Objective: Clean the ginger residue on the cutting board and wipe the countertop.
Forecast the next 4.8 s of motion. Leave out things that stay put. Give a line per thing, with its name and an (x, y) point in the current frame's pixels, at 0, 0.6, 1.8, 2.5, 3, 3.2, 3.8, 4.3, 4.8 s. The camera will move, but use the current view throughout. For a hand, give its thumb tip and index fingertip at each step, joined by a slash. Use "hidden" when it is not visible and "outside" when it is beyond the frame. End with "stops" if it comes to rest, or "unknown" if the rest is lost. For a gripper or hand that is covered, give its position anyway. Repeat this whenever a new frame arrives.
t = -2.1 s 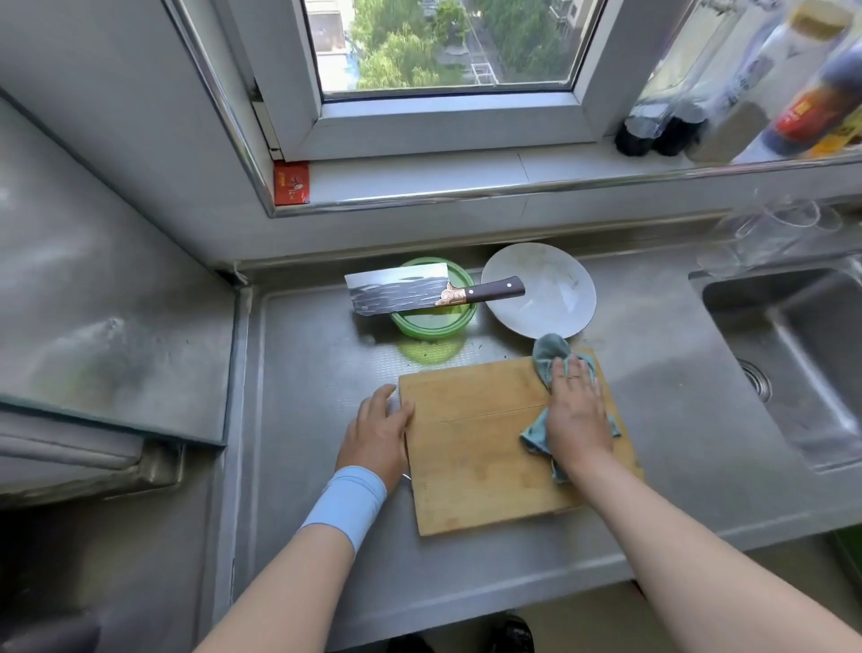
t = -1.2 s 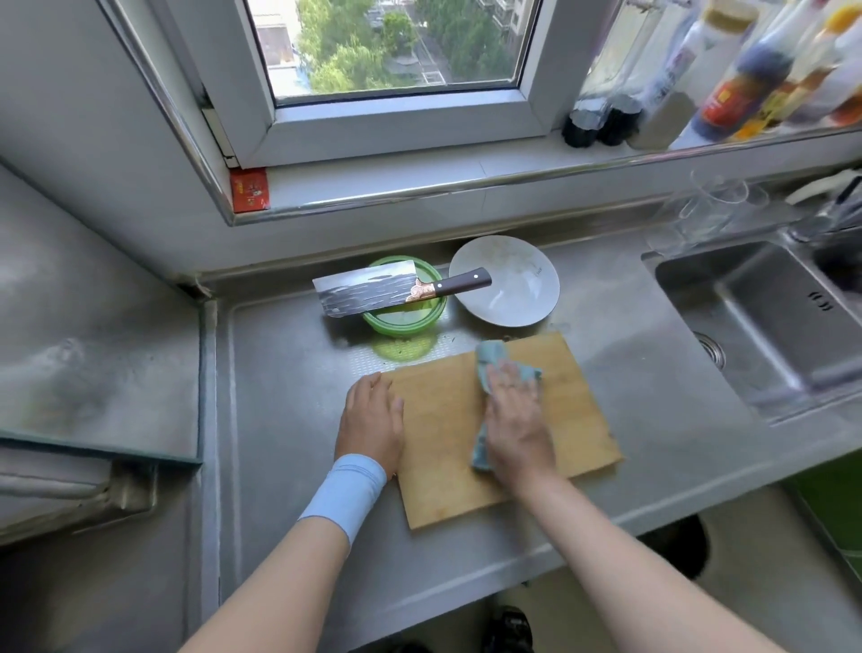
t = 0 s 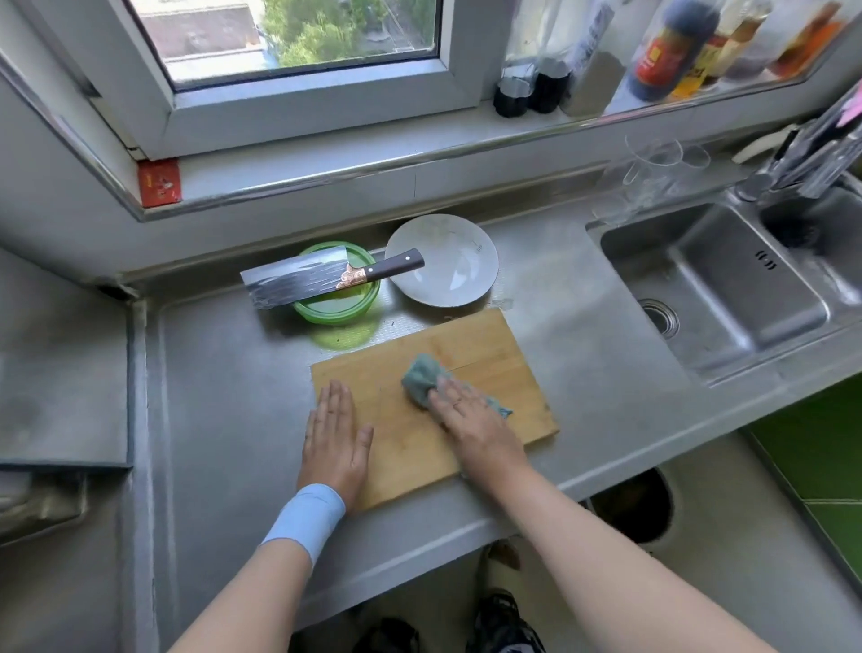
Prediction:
teal cleaning cloth: (439, 386) (323, 341) (429, 380) (429, 380) (429, 380) (429, 380) (429, 380) (416, 358) (329, 325)
cleaver with dark handle: (321, 276) (321, 276) (278, 294) (214, 300) stops
green plastic bowl: (335, 289) (335, 289) (297, 305) (246, 307) (229, 324) stops
white shallow dish: (442, 260) (442, 260) (442, 260) (442, 260) (441, 262) (487, 256) (540, 235) stops
left hand: (364, 424)/(338, 384) (296, 379)/(294, 363) (290, 330)/(281, 311) (255, 306)/(238, 295) (396, 264)/(392, 265) (439, 255)/(440, 256) (435, 274)/(465, 264) (366, 333)/(366, 336) (308, 356)/(316, 351)
right hand: (465, 425)/(439, 401) (363, 378)/(334, 350) (339, 299)/(325, 284) (320, 274)/(293, 255) (484, 263)/(482, 259) (544, 262)/(533, 255) (490, 275)/(471, 276) (385, 319)/(410, 328) (325, 331)/(318, 325)

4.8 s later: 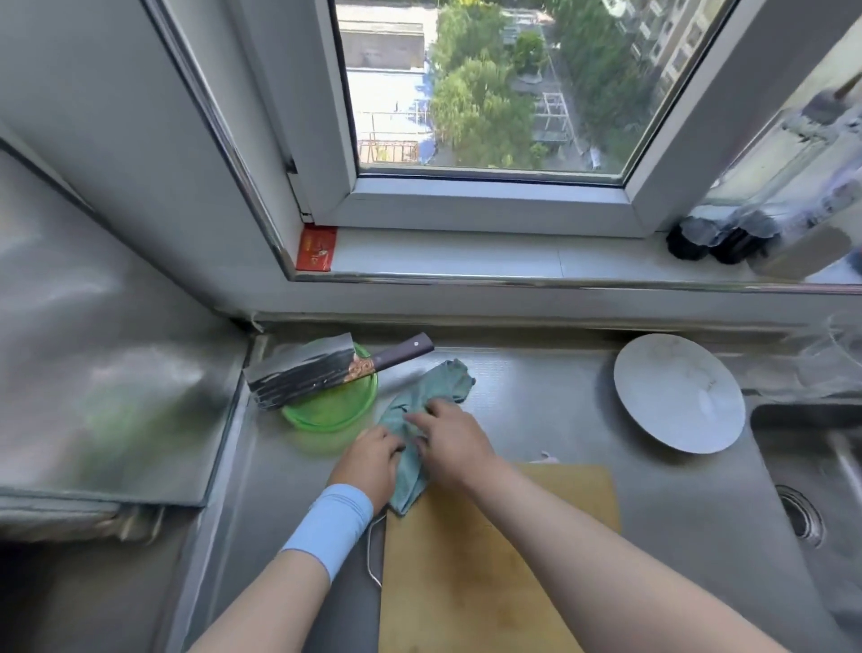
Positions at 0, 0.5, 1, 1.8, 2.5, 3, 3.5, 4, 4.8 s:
teal cleaning cloth: (420, 420) (513, 418) (549, 413) (650, 490) (607, 442) (523, 381) (558, 394) (542, 417) (654, 485)
left hand: (392, 454)/(401, 449) (514, 442)/(522, 438) (524, 448)/(526, 440) (631, 489)/(647, 478) (612, 446)/(601, 426) (491, 407)/(493, 398) (492, 416)/(510, 411) (492, 490)/(473, 459) (513, 481)/(529, 464)
right hand: (417, 437)/(410, 423) (526, 422)/(517, 423) (524, 405)/(515, 368) (671, 502)/(657, 466) (634, 433)/(616, 425) (504, 405)/(502, 358) (589, 409)/(572, 393) (559, 446)/(551, 436) (673, 521)/(645, 472)

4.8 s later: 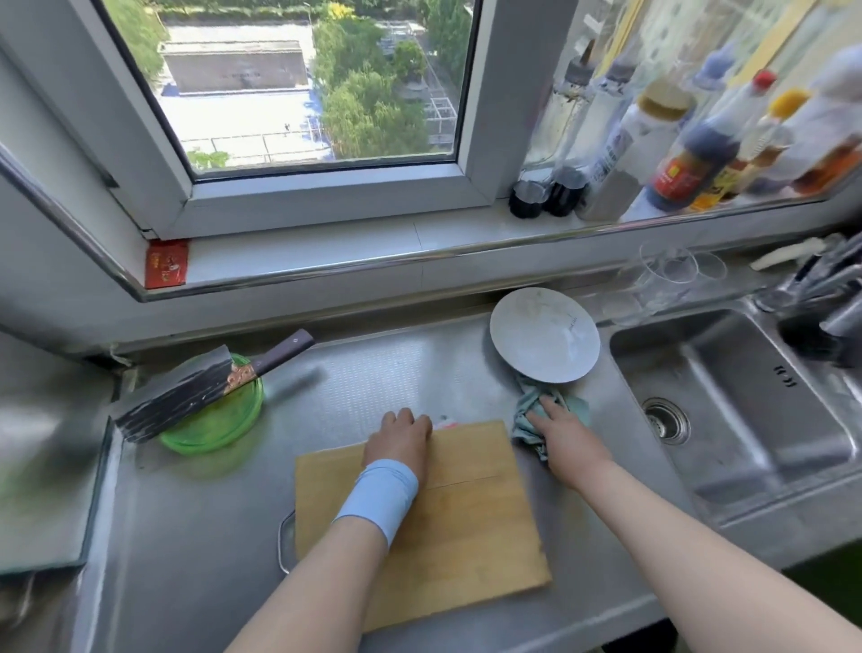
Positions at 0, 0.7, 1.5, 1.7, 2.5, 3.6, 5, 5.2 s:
teal cleaning cloth: (543, 419) (404, 358) (557, 445) (567, 443) (802, 587) outside outside outside
left hand: (411, 445)/(425, 426) (389, 413)/(386, 391) (538, 439)/(535, 431) (558, 476)/(547, 452) (798, 641)/(789, 631) outside outside outside
right hand: (557, 443)/(531, 409) (396, 403)/(385, 373) (545, 455)/(531, 428) (565, 484)/(548, 441) outside/(790, 616) outside outside outside

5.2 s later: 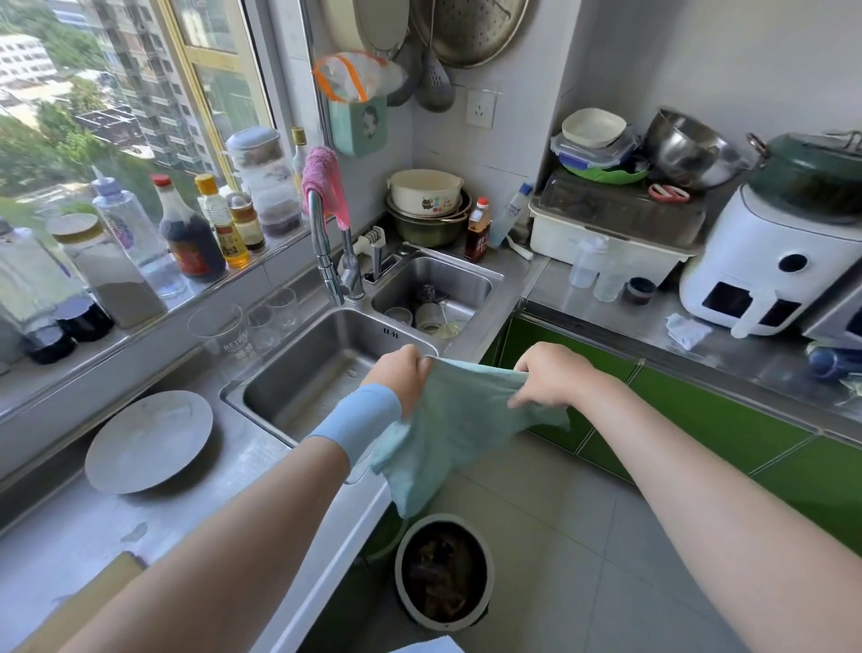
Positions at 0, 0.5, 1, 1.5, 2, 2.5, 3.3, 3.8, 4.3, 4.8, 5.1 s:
teal cleaning cloth: (448, 420) (468, 394) (451, 387) (407, 387) (410, 438) (274, 518) outside (82, 571) (181, 547) (284, 599) (388, 539)
left hand: (424, 356)/(410, 375) (464, 333)/(453, 309) (430, 325)/(437, 337) (356, 317)/(370, 336) (362, 406)/(360, 390) (207, 517)/(208, 516) outside outside/(22, 575) (122, 647)/(116, 600) (159, 627)/(146, 592) (341, 553)/(346, 528)
right hand: (508, 404)/(521, 398) (472, 377)/(464, 367) (496, 343)/(483, 359) (471, 342)/(450, 355) (441, 369)/(464, 327) (316, 462)/(334, 464) outside (73, 547)/(55, 556) (182, 586)/(151, 555) (317, 602)/(262, 613) (422, 537)/(377, 537)

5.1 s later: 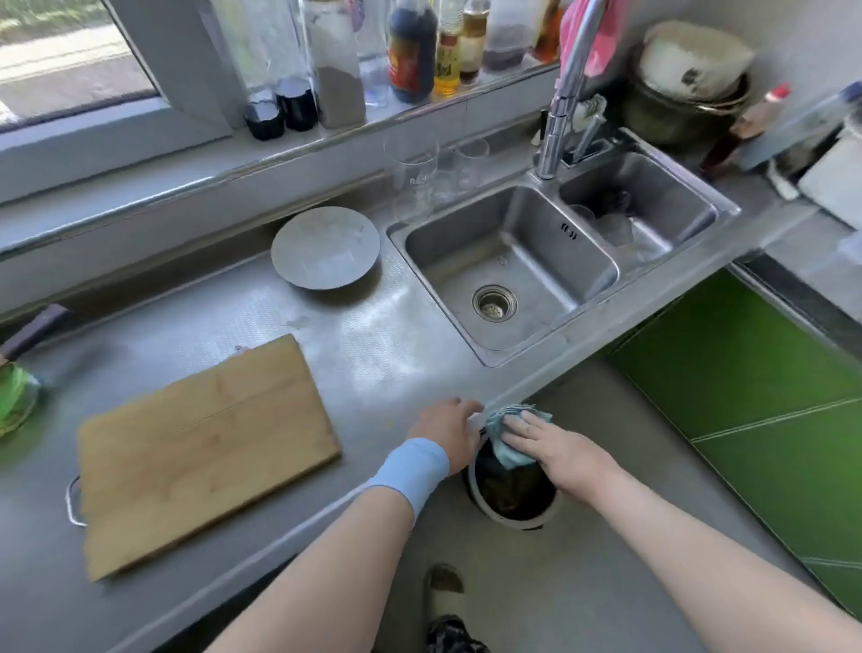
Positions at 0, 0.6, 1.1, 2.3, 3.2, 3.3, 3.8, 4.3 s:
teal cleaning cloth: (512, 434) (393, 412) (87, 414) (47, 493) (11, 532) (21, 526) (59, 466) (36, 595)
left hand: (472, 426)/(479, 405) (374, 405)/(389, 383) (85, 473)/(106, 447) outside outside (28, 506)/(25, 494) (49, 490)/(68, 444) (17, 630)/(59, 592)
right hand: (547, 449)/(502, 427) (407, 392)/(394, 403) (129, 431)/(93, 394) (23, 525)/(33, 477) (60, 472)/(73, 449) (49, 515)/(73, 468) (67, 513)/(75, 505) (68, 535)/(73, 525)

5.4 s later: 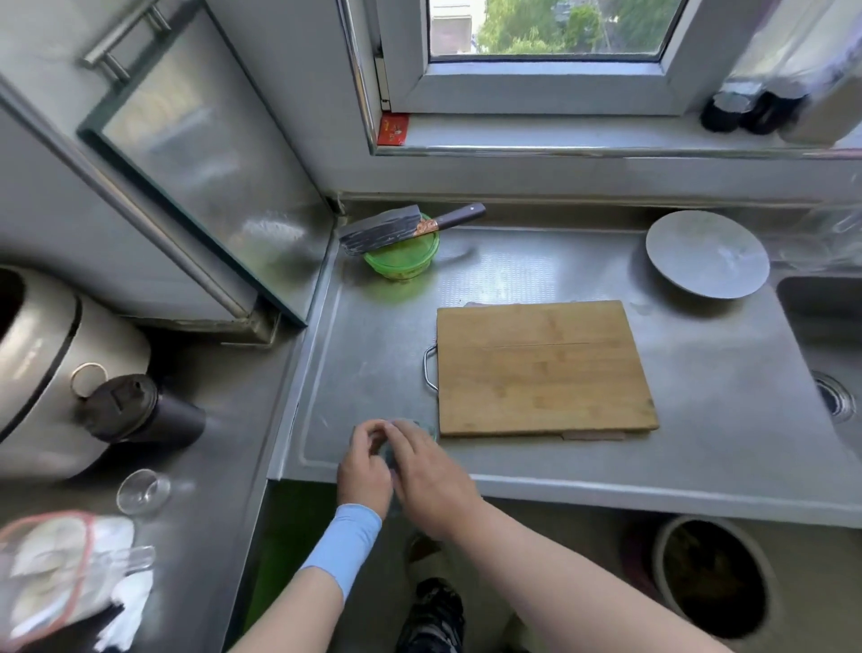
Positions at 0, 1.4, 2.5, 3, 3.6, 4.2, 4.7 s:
teal cleaning cloth: (392, 447) (760, 521) (801, 405) (757, 401) stops
wooden cutting board: (541, 368) (541, 368) (541, 368) (568, 348) (526, 358) (542, 358) (525, 374)
left hand: (378, 450)/(396, 426) (751, 521)/(779, 505) (754, 423)/(764, 403) (579, 382)/(584, 372) (470, 363)/(441, 339) (487, 322)/(442, 299) (465, 317)/(442, 319)
right hand: (393, 462)/(390, 422) (793, 546)/(761, 495) (842, 432)/(824, 426) (617, 402)/(623, 411) (608, 325)/(609, 301) (620, 328)/(631, 316) (642, 359)/(649, 391)

